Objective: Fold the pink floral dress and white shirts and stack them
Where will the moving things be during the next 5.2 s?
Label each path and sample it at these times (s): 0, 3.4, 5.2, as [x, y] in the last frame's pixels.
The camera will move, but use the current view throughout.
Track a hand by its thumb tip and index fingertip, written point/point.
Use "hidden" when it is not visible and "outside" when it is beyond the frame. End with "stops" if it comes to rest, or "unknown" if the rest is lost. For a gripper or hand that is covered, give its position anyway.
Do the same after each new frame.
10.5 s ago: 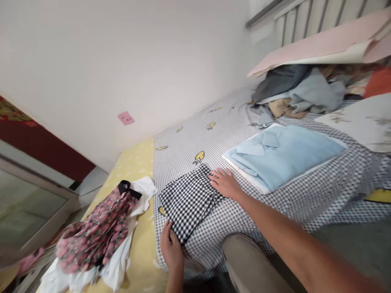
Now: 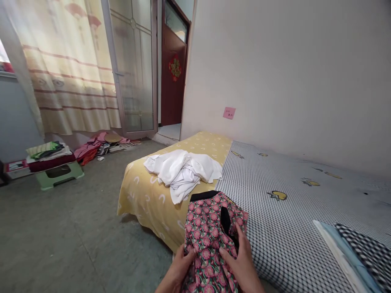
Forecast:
pink floral dress: [211, 240] [271, 213] [265, 251]
left hand: [196, 243]/[195, 240] [224, 150]/[230, 150] [196, 262]/[194, 253]
right hand: [225, 242]/[234, 226] [358, 185]/[361, 177] unknown

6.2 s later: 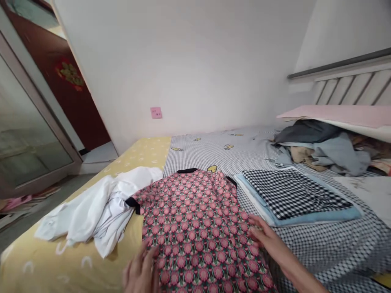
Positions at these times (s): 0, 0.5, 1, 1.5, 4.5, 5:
pink floral dress: [195, 228] [196, 213] [199, 210] [202, 209] [199, 220] [208, 214]
left hand: [148, 265]/[153, 248] [170, 213]/[171, 202] [170, 212]/[170, 201] [178, 210]/[181, 198] unknown
right hand: [250, 222]/[246, 215] [226, 185]/[229, 188] [250, 174]/[255, 165] [185, 201]/[182, 194] [129, 239]/[127, 232] [164, 193]/[165, 184]

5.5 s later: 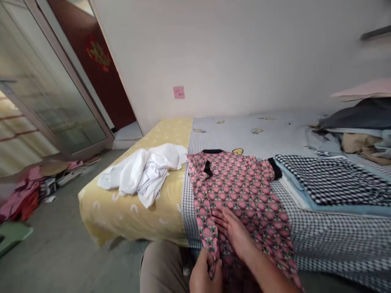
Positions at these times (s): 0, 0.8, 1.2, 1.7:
pink floral dress: [241, 203] [242, 218] stops
left hand: [219, 260]/[217, 265] [189, 245]/[208, 245] [192, 250]/[210, 248] [205, 257]/[209, 263]
right hand: [222, 211]/[216, 209] [220, 273]/[214, 258] [214, 283]/[209, 280] [211, 290]/[204, 284]

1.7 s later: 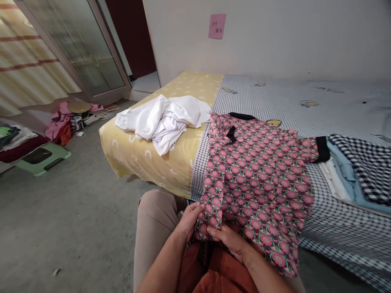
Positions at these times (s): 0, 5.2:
pink floral dress: [257, 183] [248, 183]
left hand: [207, 203]/[208, 208] [220, 208]/[222, 204]
right hand: [207, 226]/[200, 220] [234, 171]/[232, 157]

